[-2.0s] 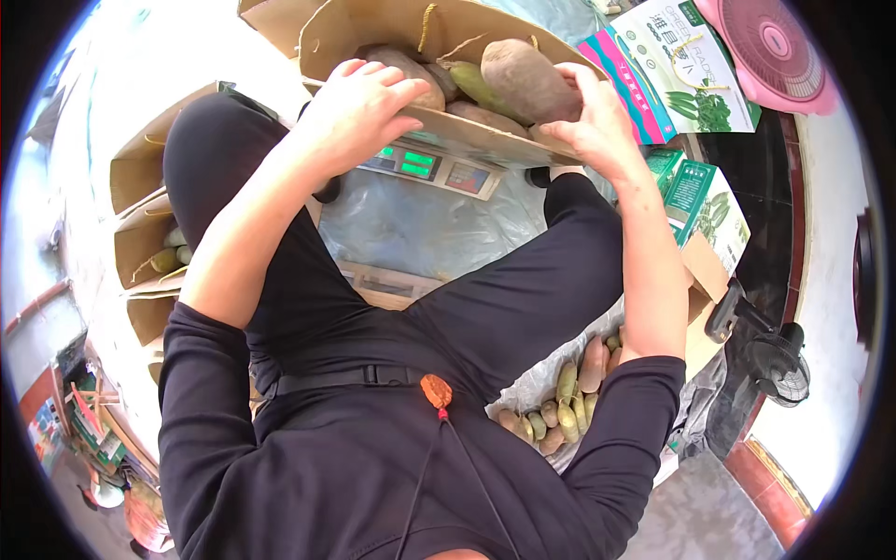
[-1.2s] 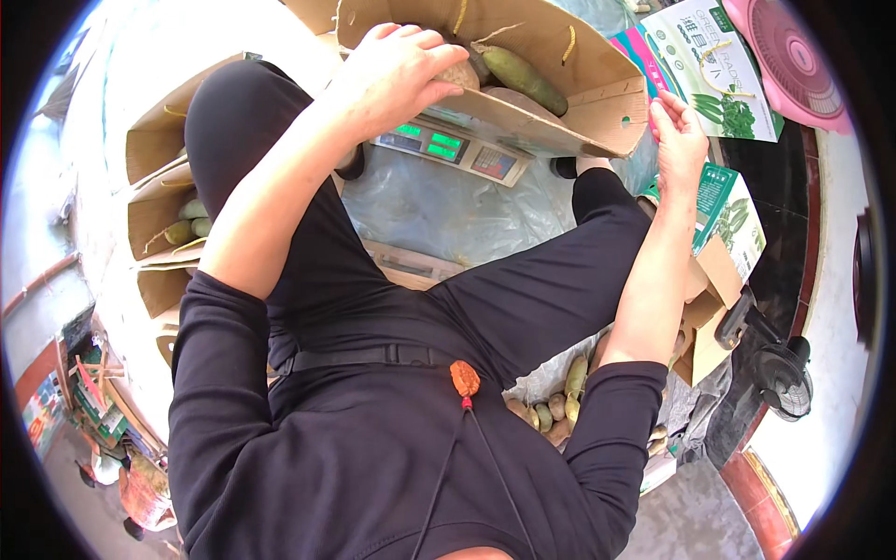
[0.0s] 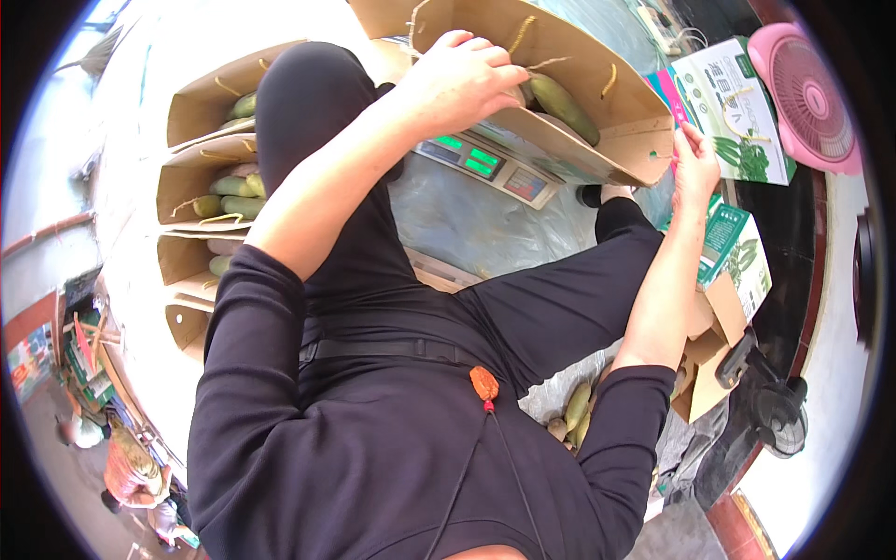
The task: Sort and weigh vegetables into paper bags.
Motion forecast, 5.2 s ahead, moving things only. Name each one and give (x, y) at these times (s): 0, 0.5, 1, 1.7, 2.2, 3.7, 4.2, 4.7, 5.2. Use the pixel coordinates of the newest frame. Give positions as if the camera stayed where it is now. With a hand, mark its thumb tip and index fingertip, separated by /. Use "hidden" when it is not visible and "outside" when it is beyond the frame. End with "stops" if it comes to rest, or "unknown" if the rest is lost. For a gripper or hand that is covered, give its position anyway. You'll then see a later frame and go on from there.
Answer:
cardboard bag with yellow handles: (546, 98) (549, 90) (562, 88) (570, 81) (579, 82) (574, 84) stops
cardboard bag of radishes: (189, 329) (189, 329) (189, 329) (214, 352) (245, 388) (191, 460) stops
cardboard bag of radishes: (196, 262) (196, 262) (196, 262) (196, 262) (196, 262) (214, 342) (177, 395) stops
cardboard bag of radishes: (213, 189) (213, 189) (213, 189) (213, 189) (213, 189) (213, 189) (213, 189) (226, 196) (224, 268)
left hand: (511, 100)/(522, 76) (416, 79)/(420, 44) (207, 331)/(186, 356) (256, 359)/(258, 362) (274, 411)/(274, 412) (234, 351)/(238, 350) (206, 307)/(187, 286) (241, 230)/(248, 227) (225, 311)/(229, 310)
right hand: (676, 128)/(683, 123) (683, 131)/(688, 125) (689, 127)/(693, 121) (692, 129)/(696, 124) (703, 143)/(707, 137) (689, 137)/(693, 131) (687, 138)/(690, 131) (690, 144)/(693, 138) (681, 139)/(685, 132)

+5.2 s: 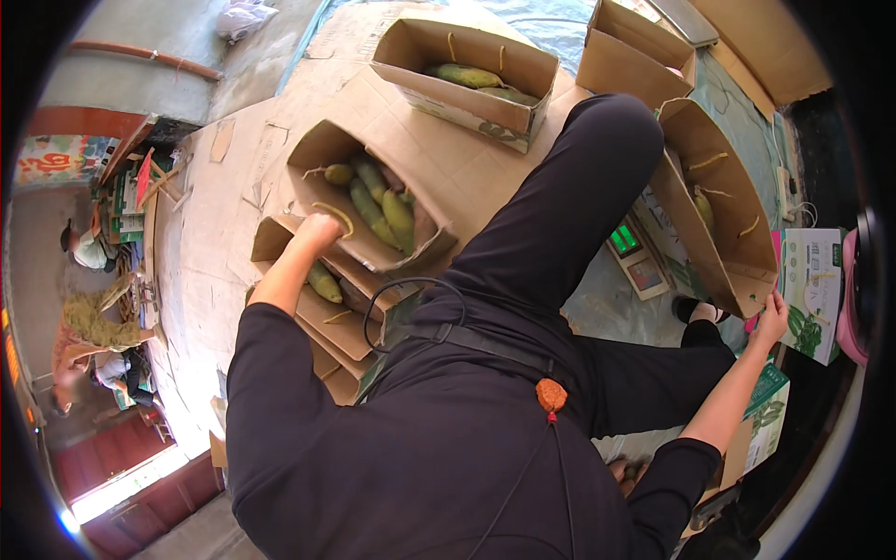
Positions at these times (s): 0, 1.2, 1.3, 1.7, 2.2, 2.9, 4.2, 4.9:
cardboard bag with yellow handles: (711, 210) (707, 221) (713, 222) (706, 213) (702, 212) (715, 202) (467, 87) (491, 91)
cardboard bag of radishes: (368, 196) (382, 218) (382, 218) (382, 218) (382, 218) (382, 218) (382, 218) hidden
cardboard bag of radishes: (465, 81) (464, 82) (462, 92) (407, 154) (428, 105) stops
left hand: (331, 234)/(333, 236) (438, 115)/(446, 119) (427, 126)/(435, 130) (367, 186)/(377, 189) (520, 68)/(508, 67) (645, 111)/(629, 115) (314, 81)/(313, 82) (488, 135)/(475, 128)
right hand: (771, 294)/(775, 289) (763, 305)/(768, 304) (763, 305)/(768, 304) (751, 296)/(759, 293) (745, 298)/(748, 302) (748, 301)/(743, 311) (521, 96)/(526, 108) (736, 262)/(734, 261)

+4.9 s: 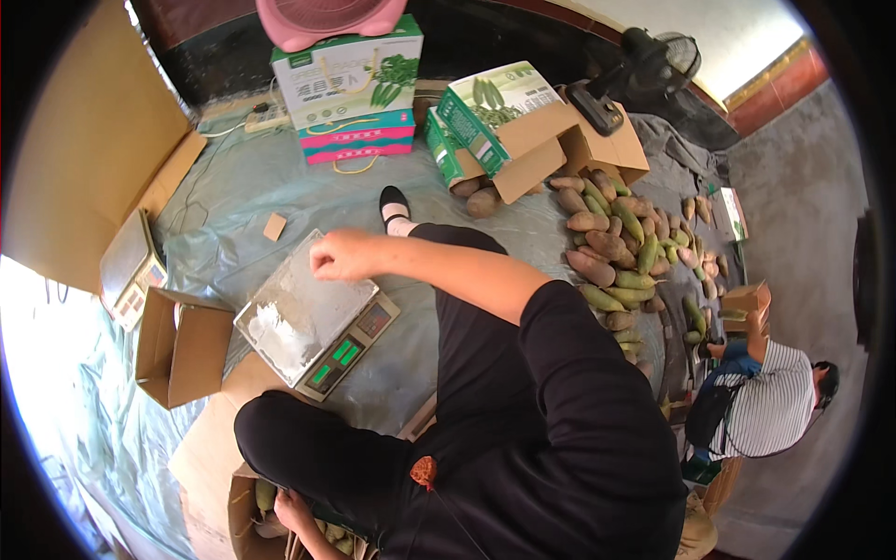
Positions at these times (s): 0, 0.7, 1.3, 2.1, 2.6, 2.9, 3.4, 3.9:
cardboard bag with yellow handles: (259, 515) (254, 539) stops
green and white printed cardboard bag: (507, 123) (507, 123) (505, 118) (499, 173) (456, 115) (313, 159) (272, 298) (272, 299)
left hand: (290, 490)/(288, 496) (232, 492)/(221, 484) (304, 353)/(301, 333) (304, 357)/(304, 342) (296, 347)/(293, 334) (296, 345)/(294, 331) (277, 343)/(275, 331) (298, 367)/(288, 348)
right hand: (321, 277)/(322, 273) (500, 198)/(500, 201) (516, 150)/(515, 155) (521, 184)/(519, 183) (489, 156)/(488, 147) (379, 221)/(366, 201) (333, 315)/(323, 321) (329, 320)/(320, 312)

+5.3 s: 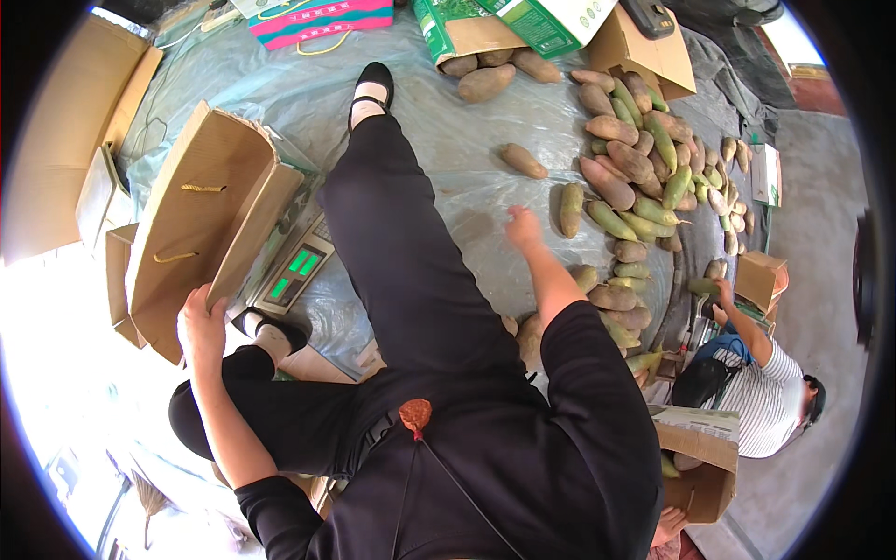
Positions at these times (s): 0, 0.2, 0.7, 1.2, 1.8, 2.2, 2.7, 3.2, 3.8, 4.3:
brown radish: (524, 161) (524, 161) (500, 178) (465, 139) (363, 46) (205, 232) (226, 253) (243, 268) stops
left hand: (219, 304)/(211, 289) (215, 310)/(208, 297) (214, 312)/(209, 297) (220, 309)/(218, 297) (224, 309)/(228, 290) (224, 308)/(229, 290) (224, 304)/(229, 290) (223, 305)/(228, 288) (229, 307)/(230, 294) (230, 310)/(234, 297)
right hand: (505, 222)/(508, 212) (522, 195)/(526, 175) (498, 186)/(507, 158) (497, 210)/(495, 188) (366, 57)/(367, 3) (206, 249)/(181, 218) (221, 279)/(209, 261) (343, 79)/(349, 66) (443, 178)/(449, 161) (450, 174)/(460, 152)

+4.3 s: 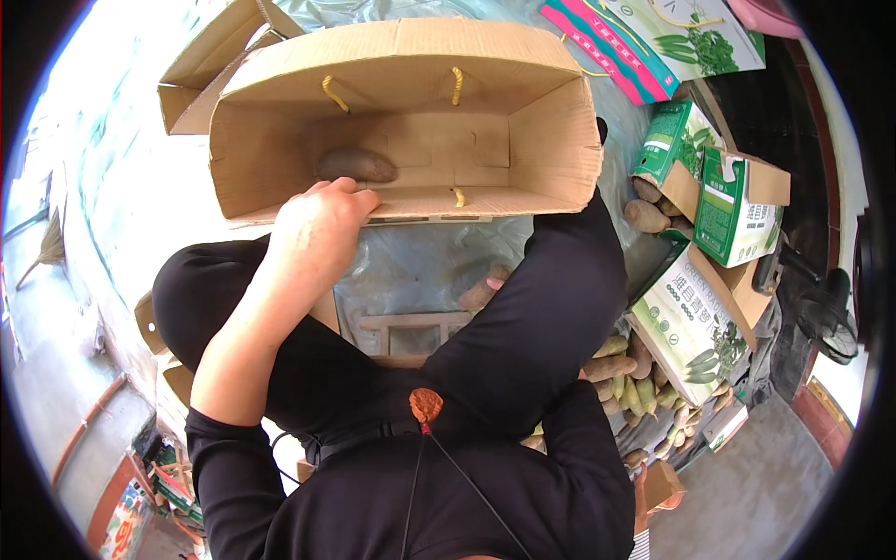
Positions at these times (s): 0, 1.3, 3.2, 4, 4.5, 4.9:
reddish brown radish: (483, 290) (387, 146) (398, 148) stops
green radish: hidden hidden hidden (482, 93) (460, 136) (455, 132)
left hand: (352, 216)/(365, 206) (357, 210)/(373, 201) (346, 207)/(369, 195) (351, 206)/(368, 197) (359, 208)/(372, 191) (353, 205)/(362, 182)
right hand: (579, 263)/(597, 253) (394, 159)/(398, 109) (574, 333)/(580, 331) (461, 129)/(500, 66) (447, 126)/(471, 94) (640, 198)/(651, 182)

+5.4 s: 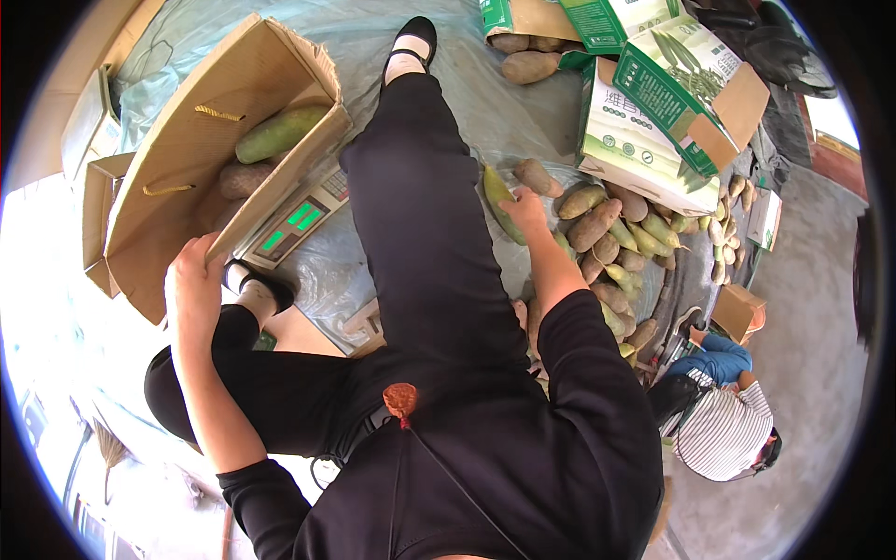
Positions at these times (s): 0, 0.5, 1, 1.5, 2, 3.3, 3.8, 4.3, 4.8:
green and white printed cardboard bag: (227, 165) (220, 162) (214, 163) (203, 173) (201, 175) (211, 173) (206, 169) (200, 179) (202, 180)
brown radish: (538, 176) (534, 149) (529, 119) (220, 60) (172, 213) (192, 232) stops
green radish with long root: (501, 203) hidden hidden hidden hidden hidden hidden (535, 148) (488, 11)
left hand: (217, 257)/(217, 238) (223, 258)/(228, 241) (230, 263)/(236, 246) (232, 264)/(239, 246) (230, 261)/(239, 244) (228, 266)/(223, 249) (214, 288)/(205, 265) (216, 286)/(211, 265) (218, 277)/(214, 264)
right hand: (503, 205)/(516, 192) (532, 184)/(533, 162) (518, 133)/(538, 102) (252, 83)/outside (167, 207)/(150, 166) (502, 194)/(513, 182) (496, 179)/(498, 165) (532, 179)/(540, 139) (492, 74)/outside

